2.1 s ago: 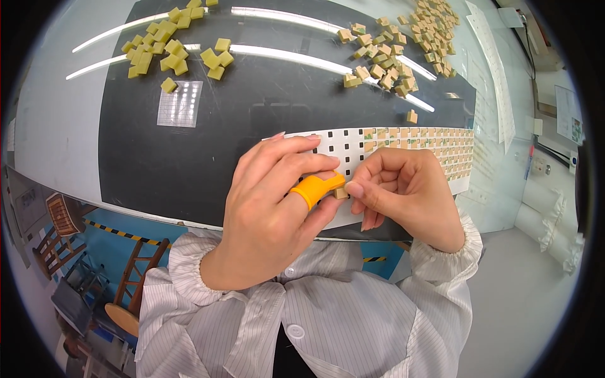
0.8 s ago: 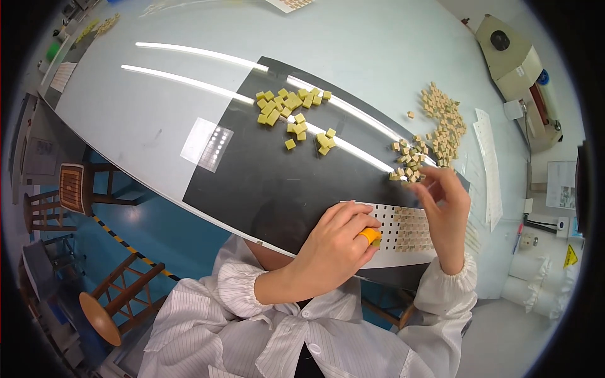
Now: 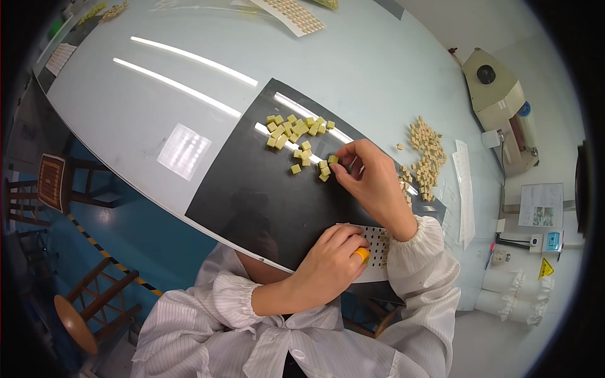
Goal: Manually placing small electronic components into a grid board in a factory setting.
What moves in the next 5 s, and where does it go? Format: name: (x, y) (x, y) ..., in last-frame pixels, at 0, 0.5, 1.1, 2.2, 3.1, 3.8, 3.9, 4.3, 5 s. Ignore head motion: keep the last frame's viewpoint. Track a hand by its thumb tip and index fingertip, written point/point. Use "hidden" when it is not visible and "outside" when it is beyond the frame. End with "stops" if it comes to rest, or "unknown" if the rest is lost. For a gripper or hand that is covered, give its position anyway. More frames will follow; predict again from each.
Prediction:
small yellow-green cube: (323, 177) (323, 177) (323, 177) (323, 177) (383, 237) (363, 262) stops
small yellow-green cube: (323, 165) (323, 165) (330, 174) (345, 159) hidden hidden hidden hidden hidden
left hand: (362, 267)/(359, 257) (363, 266)/(361, 254) (362, 264)/(361, 254) (361, 264)/(364, 250) (356, 264)/(356, 249) (343, 269)/(360, 240) (343, 269)/(360, 240) (345, 270)/(360, 241) (350, 269)/(356, 254)
right hand: (337, 167)/(342, 158) (336, 176)/(336, 166) (337, 182)/(334, 170) (347, 169)/(343, 158) (380, 243)/(382, 233) (363, 271)/(366, 256) (363, 272)/(365, 255) (364, 272)/(367, 256) (369, 276)/(376, 267)

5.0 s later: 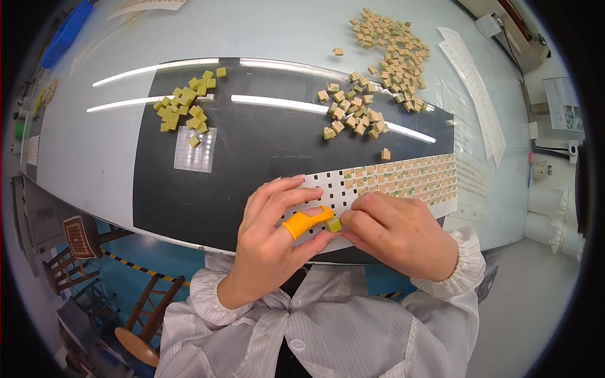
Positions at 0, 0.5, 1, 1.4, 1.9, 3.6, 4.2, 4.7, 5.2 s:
right hand: (351, 237)/(355, 225) (348, 239)/(353, 226) (364, 215)/(363, 205) (360, 180)/(359, 173) (360, 180)/(360, 173) unknown

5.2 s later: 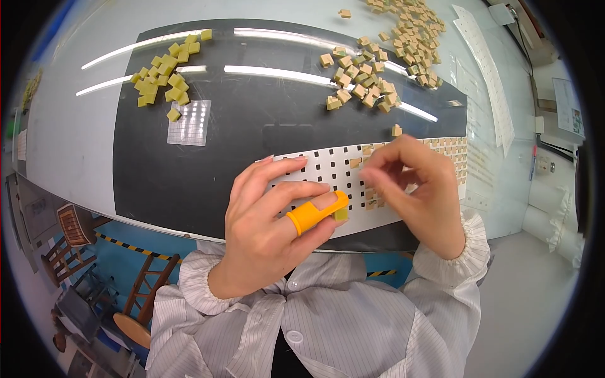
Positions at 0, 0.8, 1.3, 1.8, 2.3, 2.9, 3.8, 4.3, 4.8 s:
small yellow-green cube: hidden hidden hidden hidden hidden hidden (323, 211) (343, 214) (275, 191)
right hand: (363, 184)/(372, 174) (364, 169)/(371, 163) (351, 213)/(355, 211) (350, 213)/(356, 212) (350, 214)/(356, 214) (342, 223)/(361, 217) (383, 164)/(396, 154) (378, 199)/(384, 155) (346, 262)/(336, 192)

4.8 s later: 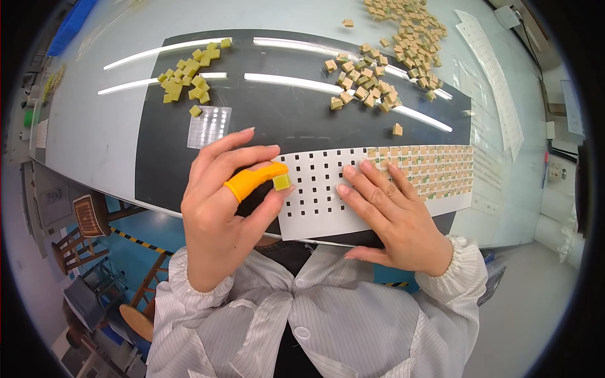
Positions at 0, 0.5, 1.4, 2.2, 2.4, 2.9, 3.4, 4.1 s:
white perforated sticker sheet: (388, 187) (394, 204) (329, 199) (327, 205) stops
small yellow-green cube: (281, 182) (273, 181) (311, 192) (300, 203) stops
left hand: (275, 190)/(272, 167) (266, 190)/(263, 171) (299, 199)/(298, 181) (284, 207)/(287, 182) (290, 212)/(286, 186) (290, 212)/(288, 188) (290, 210)/(290, 191) (290, 206)/(290, 189)
right hand: (349, 259)/(340, 189) (360, 251)/(357, 200) (367, 166)/(359, 153) (347, 173)/(345, 162) (340, 184)/(337, 173) (331, 189)/(324, 175) (324, 186)/(323, 174) (330, 180)/(330, 174)

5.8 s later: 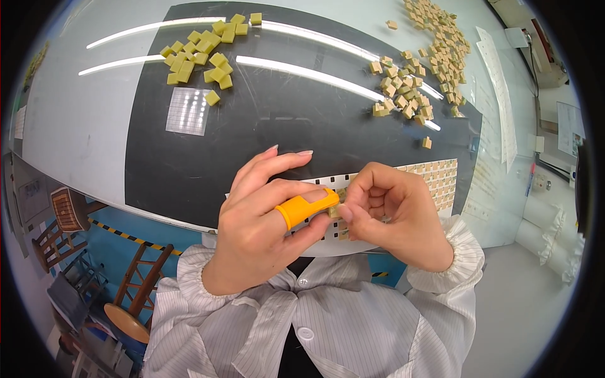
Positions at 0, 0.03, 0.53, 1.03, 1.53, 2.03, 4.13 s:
right hand: (336, 214)/(348, 209) (335, 214)/(348, 209) (342, 219)/(351, 208) (356, 191)/(362, 183) (366, 185)/(368, 173) (365, 184)/(369, 175) (342, 212)/(351, 211)

